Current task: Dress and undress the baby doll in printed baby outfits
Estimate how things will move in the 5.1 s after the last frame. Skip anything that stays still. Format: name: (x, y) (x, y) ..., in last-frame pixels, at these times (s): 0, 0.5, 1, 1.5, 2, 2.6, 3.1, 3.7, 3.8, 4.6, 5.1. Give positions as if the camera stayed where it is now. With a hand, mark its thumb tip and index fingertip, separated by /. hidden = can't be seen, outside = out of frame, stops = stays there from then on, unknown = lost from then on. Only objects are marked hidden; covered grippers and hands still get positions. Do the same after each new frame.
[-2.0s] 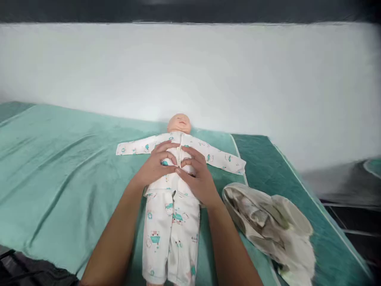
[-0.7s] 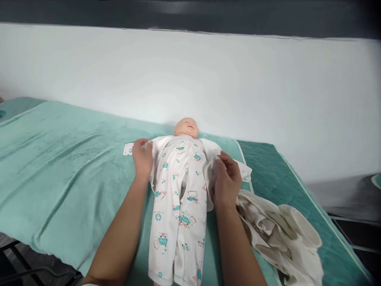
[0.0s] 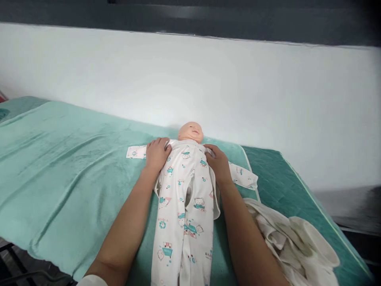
white baby shirt with teal print: (208, 162) (215, 165) (216, 174) (217, 185) (218, 185) (220, 184) (220, 186) (220, 187) (220, 187) (219, 186) (217, 159)
left hand: (169, 146)/(170, 141) (161, 143)/(165, 139) (164, 148)/(177, 142) (165, 151)/(174, 143) (159, 154)/(167, 146) (157, 153)/(161, 144) (158, 155)/(159, 143) (158, 154)/(161, 144) (158, 154)/(161, 144) (159, 150)/(160, 143) (157, 147)/(157, 142)
right hand: (207, 154)/(202, 147) (221, 155)/(213, 152) (211, 162)/(200, 142) (211, 161)/(206, 152) (212, 160)/(207, 153) (214, 164)/(212, 155) (215, 163)/(213, 149) (213, 163)/(211, 154) (213, 163)/(211, 154) (217, 156)/(207, 141) (162, 148)/(162, 148)

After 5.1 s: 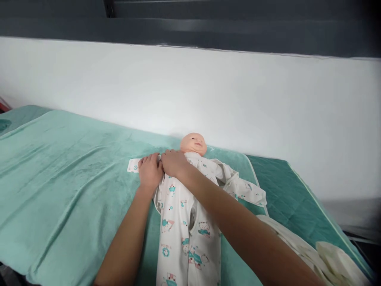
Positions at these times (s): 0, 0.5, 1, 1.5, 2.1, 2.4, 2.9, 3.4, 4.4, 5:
baby doll: (192, 165) (194, 165) (205, 172) (197, 167) (196, 168) (196, 168) (196, 168) (188, 166) (183, 163) (176, 158)
white baby shirt with teal print: (222, 175) (221, 174) (167, 186) (162, 192) (220, 171) (222, 172) (225, 194) (230, 198) (226, 197) (218, 195)
left hand: (159, 160)/(159, 155) (155, 160)/(158, 156) (151, 167)/(159, 160) (158, 165)/(161, 158) (160, 164)/(163, 159) (159, 164)/(161, 159) (166, 165)/(170, 153) (229, 180)/(227, 180) (225, 175)/(224, 174) (210, 163)/(215, 159)
right hand: (164, 162)/(164, 161) (166, 162)/(167, 159) (184, 158)/(185, 153) (169, 163)/(168, 158) (224, 177)/(226, 169) (229, 177)/(225, 168) (224, 173)/(227, 166) (232, 174)/(229, 169) (239, 175)/(232, 170) (243, 177)/(236, 170)

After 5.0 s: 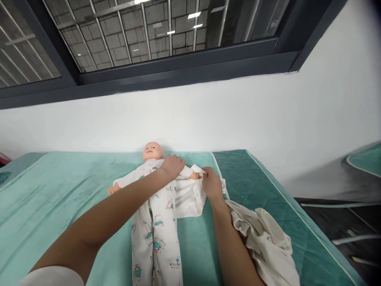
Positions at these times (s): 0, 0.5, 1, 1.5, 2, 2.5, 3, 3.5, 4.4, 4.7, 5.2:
baby doll: (152, 171) (150, 172) (154, 175) (164, 176) stops
white baby pants with teal print: (155, 225) (155, 225) (155, 225) (151, 225) (151, 232) (152, 241) (152, 250) (150, 258) (148, 277) (148, 255) (152, 257)
left hand: (175, 168)/(180, 165) (172, 170)/(178, 166) (181, 174)/(185, 169) (148, 174)/(148, 171) (154, 180)/(148, 182) (159, 183)/(151, 188) (154, 181)/(149, 188) (147, 197)/(141, 208) (144, 223)/(143, 227) (146, 205)/(144, 210) (145, 239)/(143, 242)
right hand: (205, 174)/(201, 169) (203, 173)/(201, 169) (201, 179)/(191, 171) (166, 182)/(164, 175) (161, 189)/(167, 175) (156, 195)/(163, 185) (167, 222)/(175, 223) (167, 211)/(177, 216) (155, 266)/(164, 245) (157, 231)/(166, 223) (166, 225)/(169, 220)

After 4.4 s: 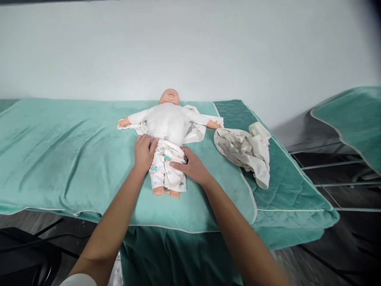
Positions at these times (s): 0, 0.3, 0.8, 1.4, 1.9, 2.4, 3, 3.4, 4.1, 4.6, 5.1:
white baby pants with teal print: (167, 165) (166, 153) (170, 156) (169, 160) (167, 165) (168, 165) (172, 192) (183, 177) (189, 185) (130, 110) (135, 171)
left hand: (157, 139)/(155, 145) (157, 128)/(154, 134) (160, 149)/(157, 154) (159, 148)/(157, 150) (166, 178)/(158, 170) (162, 180)/(156, 168) (157, 207)/(151, 191) (123, 105)/(119, 113) (111, 171)/(77, 145) unknown
right hand: (170, 163)/(175, 155) (169, 145)/(175, 142) (174, 144)/(177, 142) (167, 178)/(175, 162) (167, 182)/(176, 163) (170, 176)/(180, 167) (180, 213)/(188, 202) (231, 114)/(225, 150) unknown

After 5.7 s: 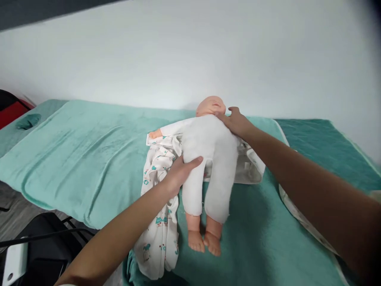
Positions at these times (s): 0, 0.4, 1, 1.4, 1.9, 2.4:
baby doll: (209, 145) (178, 146) (105, 136) (107, 131) (108, 134) (108, 134)
white baby shirt with teal print: (246, 164) (246, 164) (246, 164) (246, 164) (246, 164) (240, 169)
white baby pants with teal print: (158, 208) (158, 208) (158, 208) (158, 208) (158, 208) (194, 180)
left hand: (203, 157)/(203, 157) (164, 152)/(172, 153) (96, 140)/(106, 146) (96, 136)/(107, 143) (141, 175)/(138, 177) (200, 194)/(215, 195)
right hand: (215, 113)/(228, 109) (183, 114)/(200, 110) (125, 115)/(138, 109) (125, 112)/(136, 109) (185, 130)/(193, 133) (221, 149)/(214, 147)

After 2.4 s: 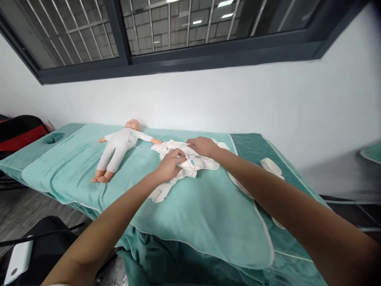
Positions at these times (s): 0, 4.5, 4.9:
cream baby shirt: (269, 172) (237, 181) (214, 178)
cream baby pants: (232, 174) (232, 174) (217, 166)
left hand: (177, 167)/(184, 166) (209, 155)/(204, 160) (205, 159)/(208, 163)
right hand: (189, 145)/(187, 146) (214, 228)/(209, 212) (212, 170)/(215, 158)

